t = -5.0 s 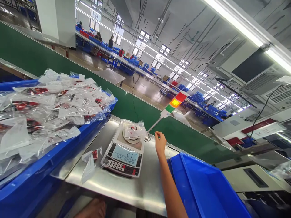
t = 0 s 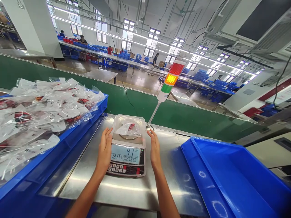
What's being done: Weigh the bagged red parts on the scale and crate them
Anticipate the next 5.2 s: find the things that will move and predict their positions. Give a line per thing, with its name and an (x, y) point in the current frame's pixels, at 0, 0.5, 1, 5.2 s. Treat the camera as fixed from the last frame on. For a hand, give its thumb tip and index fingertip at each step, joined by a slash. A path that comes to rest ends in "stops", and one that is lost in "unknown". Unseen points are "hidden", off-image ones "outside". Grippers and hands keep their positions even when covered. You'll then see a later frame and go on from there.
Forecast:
left hand: (109, 133)/(109, 128) (101, 140)/(104, 134) (101, 140)/(103, 133) unknown
right hand: (153, 135)/(148, 131) (153, 148)/(156, 142) (153, 147)/(155, 142) outside/(247, 217)

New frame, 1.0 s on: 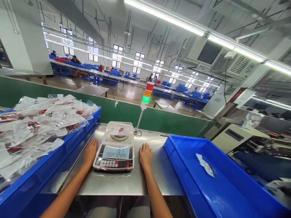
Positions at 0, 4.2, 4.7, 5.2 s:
right hand: (141, 148)/(144, 144) (204, 180)/(197, 176) (208, 166)/(221, 164) (206, 172)/(203, 172)

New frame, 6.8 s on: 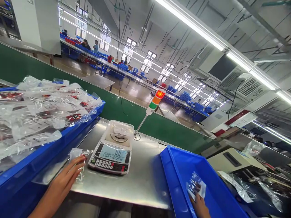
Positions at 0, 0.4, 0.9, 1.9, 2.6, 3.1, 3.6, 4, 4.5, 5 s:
clear bag of red parts: (196, 187) (196, 186) (178, 154) (137, 163) (142, 173) (144, 169) (144, 169) (146, 166) (146, 157) (147, 151)
left hand: (78, 171)/(86, 163) (117, 136)/(120, 136) (115, 130)/(119, 130) (132, 145)/(127, 148) (138, 153)/(133, 152) (148, 177)/(143, 169) (144, 170)/(142, 164) (142, 168)/(139, 161) (138, 160)/(137, 158) (149, 157)/(143, 151)
right hand: (190, 195)/(188, 191) (201, 189)/(197, 186) (181, 154)/(178, 152) (146, 167)/(141, 175) (147, 177)/(144, 179) (149, 175)/(146, 172) (149, 174)/(146, 176) (152, 172)/(150, 170) (149, 164)/(147, 163) (151, 158)/(148, 157)

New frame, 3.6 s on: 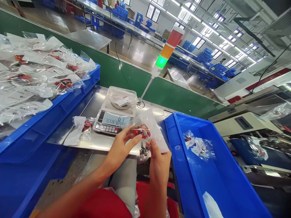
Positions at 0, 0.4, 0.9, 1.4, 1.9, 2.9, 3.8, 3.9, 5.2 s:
clear bag of red parts: (145, 133) (148, 131) (148, 123) (148, 117) (141, 115) (148, 118) (149, 115) (147, 114) (147, 116)
left hand: (144, 135)/(143, 130) (141, 134)/(139, 127) (136, 126)/(135, 124) (149, 123)/(142, 116) (148, 125)/(142, 117) (150, 134)/(147, 128) (145, 131)/(143, 122) (144, 130)/(142, 120) (144, 131)/(144, 123)
right hand: (151, 138)/(148, 139) (154, 136)/(152, 134) (151, 130)/(149, 129) (153, 124)/(150, 122) (141, 137)/(142, 130) (149, 135)/(144, 130) (145, 137)/(144, 132) (147, 137)/(144, 130) (149, 134)/(148, 126)

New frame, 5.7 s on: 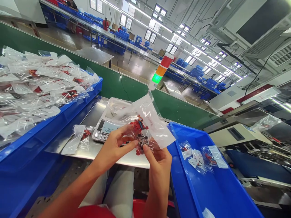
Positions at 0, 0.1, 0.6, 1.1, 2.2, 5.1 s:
left hand: (141, 141)/(141, 131) (141, 140)/(142, 133) (142, 138)/(141, 130) (141, 134)/(139, 134) (146, 138)/(140, 129) unknown
right hand: (142, 144)/(145, 138) (142, 144)/(145, 138) (144, 143)/(145, 136) (145, 143)/(145, 138) (145, 139)/(143, 136) outside

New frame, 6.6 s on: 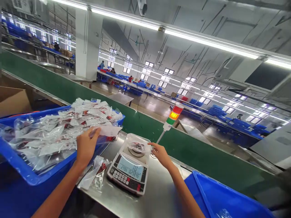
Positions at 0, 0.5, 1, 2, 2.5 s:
clear bag of red parts: (107, 131) (98, 128) hidden hidden hidden
clear bag of red parts: (138, 147) (138, 145) (138, 145) (117, 127) (89, 124)
clear bag of red parts: (224, 214) (224, 214) (193, 189) (139, 145) (136, 143)
left hand: (99, 127)/(100, 127) (98, 132)/(98, 129) (104, 159)/(104, 157) (113, 122)/(114, 123) (93, 126)/(90, 124)
right hand: (153, 150)/(148, 145) (214, 194)/(213, 189) unknown

